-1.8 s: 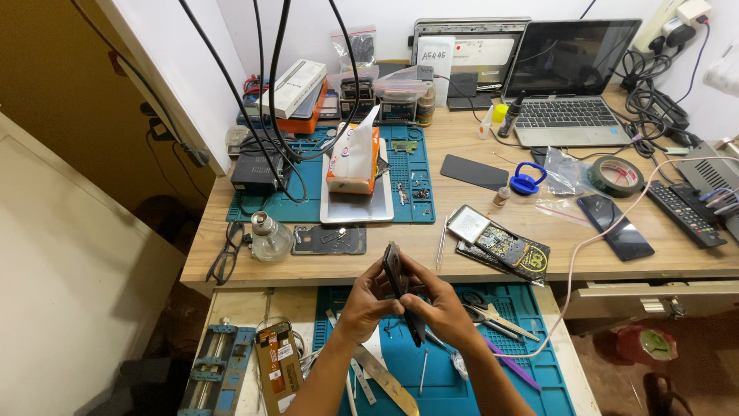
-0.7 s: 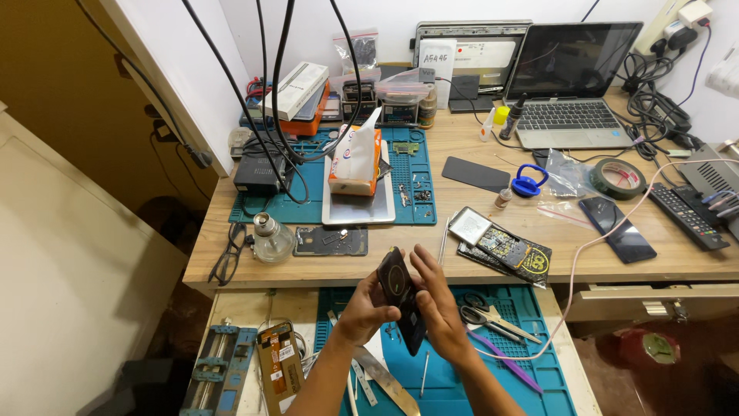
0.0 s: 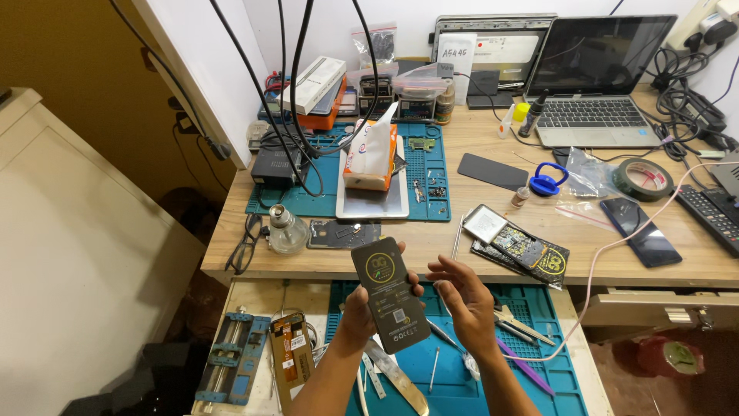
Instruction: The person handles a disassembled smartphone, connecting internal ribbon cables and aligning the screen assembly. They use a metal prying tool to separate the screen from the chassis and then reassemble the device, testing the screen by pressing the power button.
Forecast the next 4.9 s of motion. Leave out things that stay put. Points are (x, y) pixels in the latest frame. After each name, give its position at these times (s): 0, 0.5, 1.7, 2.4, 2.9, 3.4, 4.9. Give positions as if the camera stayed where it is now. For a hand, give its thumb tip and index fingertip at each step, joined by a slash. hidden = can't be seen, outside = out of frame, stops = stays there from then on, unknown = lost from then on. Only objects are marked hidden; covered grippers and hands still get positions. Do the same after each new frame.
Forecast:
phone screen assembly with black printed front and teal back: (390, 295) (388, 282) (376, 265) (373, 282) (382, 281) (404, 290) (418, 303)
left hand: (365, 293)/(403, 247) (361, 277)/(398, 241) (353, 271)/(367, 231) (345, 284)/(387, 240) (351, 281)/(393, 242) (385, 294)/(412, 259) (404, 296)/(431, 276)
right hand: (441, 285)/(440, 258) (398, 340)/(396, 294) (401, 310)/(411, 279) (377, 342)/(380, 311) (378, 342)/(385, 310) (398, 340)/(401, 280) (446, 293)/(445, 277)

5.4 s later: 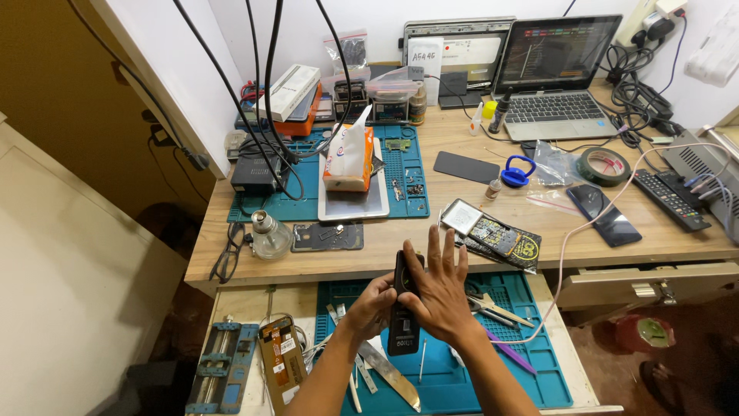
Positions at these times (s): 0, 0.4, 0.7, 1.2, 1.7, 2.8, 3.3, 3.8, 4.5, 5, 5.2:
phone screen assembly with black printed front and teal back: (404, 303) (393, 287) (392, 280) (418, 289) (415, 288) (466, 262) (473, 263) (467, 265) (466, 269) (459, 271) (458, 273)
phone chassis with black rim and silver inner plate: hidden hidden hidden (410, 287) (407, 285) (393, 275) (397, 283) (393, 277) (400, 266) (401, 263) (399, 256)
left hand: (395, 294)/(419, 280) (373, 278)/(410, 276) (380, 272)/(400, 256) (430, 281)/(413, 257) (428, 281)/(410, 262) (372, 256)/(401, 256) (389, 275)/(399, 264) (370, 277)/(385, 270) (382, 272)/(393, 267) (396, 296)/(394, 288) (391, 289)/(389, 282)
right hand: (399, 296)/(407, 241) (404, 375)/(383, 315) (435, 308)/(442, 272) (420, 298)/(408, 276) (420, 297)/(415, 269) (490, 264)/(460, 259) (495, 266)/(470, 258) (490, 268)/(465, 259) (491, 269)/(465, 260) (481, 270)/(461, 261) (477, 271)/(459, 263)

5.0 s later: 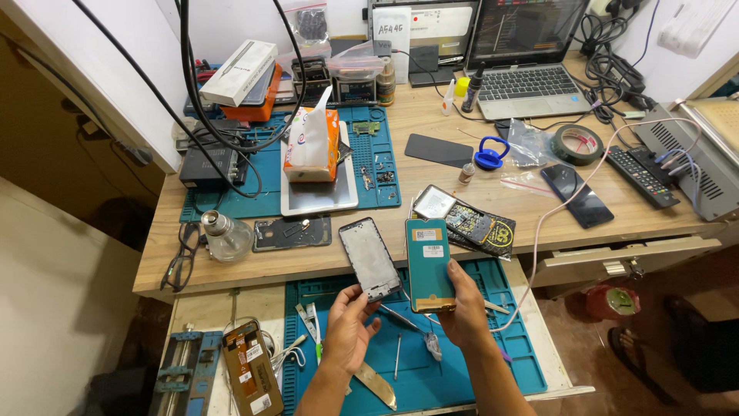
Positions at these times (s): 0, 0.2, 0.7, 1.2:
phone screen assembly with black printed front and teal back: (431, 265) (430, 266) (532, 222) (505, 244)
black and yellow screen packaging: (465, 221) (465, 221) (465, 221) (448, 226)
left hand: (366, 295)/(363, 285) (360, 287)/(358, 279) (336, 304)/(339, 294) (338, 315)/(344, 304)
right hand: (453, 263)/(433, 253) (449, 265)/(431, 256) (544, 221)/(532, 215) (516, 239)/(506, 240)

